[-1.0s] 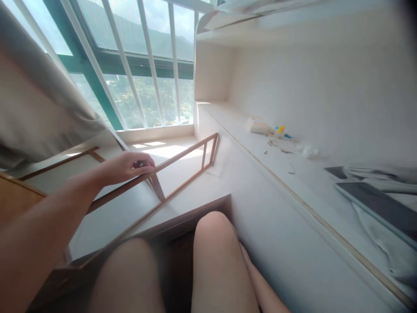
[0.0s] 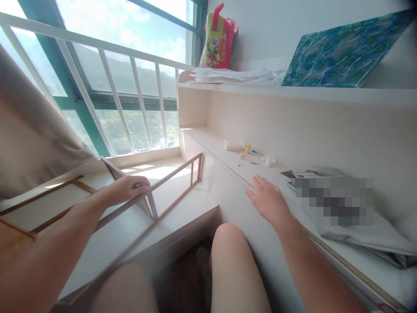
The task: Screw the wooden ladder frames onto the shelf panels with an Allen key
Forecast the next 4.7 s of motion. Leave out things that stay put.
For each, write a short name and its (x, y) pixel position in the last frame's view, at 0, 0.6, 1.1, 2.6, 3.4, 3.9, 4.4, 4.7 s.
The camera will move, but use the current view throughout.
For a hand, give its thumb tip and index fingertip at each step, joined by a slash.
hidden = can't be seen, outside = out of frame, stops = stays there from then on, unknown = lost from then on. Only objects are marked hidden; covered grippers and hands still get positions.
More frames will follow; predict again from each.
Allen key: hidden hidden (245, 186) (158, 194) (157, 194) (157, 195) stops
thin wooden shelf panel: hidden (128, 190) (129, 190) (136, 187) stops
right hand: (250, 189)/(252, 178) (257, 188)/(253, 189) (249, 188)/(246, 187) (164, 193)/(158, 193) (164, 193)/(158, 195) (162, 194)/(157, 195) (160, 196)/(158, 197) (154, 197)/(155, 199)

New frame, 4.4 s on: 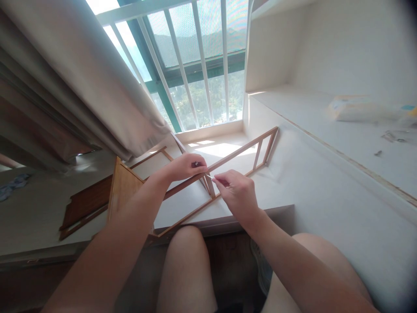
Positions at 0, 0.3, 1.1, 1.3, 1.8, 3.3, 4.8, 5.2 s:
right hand: (216, 180)/(214, 181) (210, 181)/(212, 183) (212, 175)/(210, 195) (215, 172)/(210, 194) (213, 177)/(213, 195) stops

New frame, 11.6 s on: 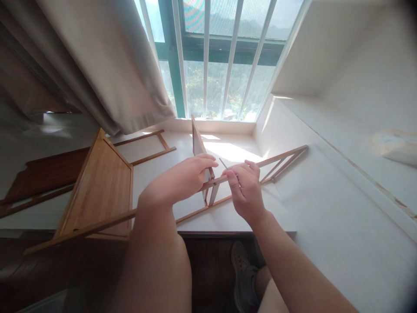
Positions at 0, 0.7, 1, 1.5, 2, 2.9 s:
Allen key: (224, 164) (225, 165) (224, 165) (225, 166) (229, 191) (219, 192)
thin wooden shelf panel: (200, 156) (193, 158) (188, 159) (201, 158) (197, 159) (195, 160)
left hand: (210, 168)/(223, 168) (208, 173)/(218, 173) (207, 173)/(216, 179) (211, 174)/(220, 180) stops
right hand: (231, 173)/(224, 181) (231, 173)/(226, 181) (231, 173)/(224, 180) (233, 175)/(226, 181) (233, 202)/(237, 215) (222, 202)/(229, 218)

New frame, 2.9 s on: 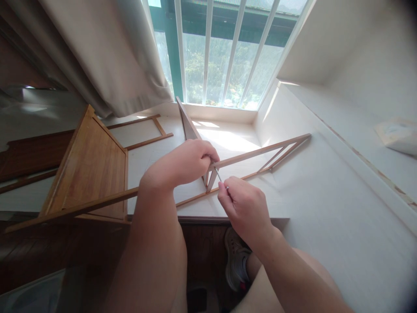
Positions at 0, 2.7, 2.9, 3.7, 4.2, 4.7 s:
right hand: (221, 185)/(228, 202) (229, 184)/(234, 207) (229, 185)/(234, 208) (228, 184)/(231, 209) (229, 181)/(232, 206) (226, 185)/(235, 202)

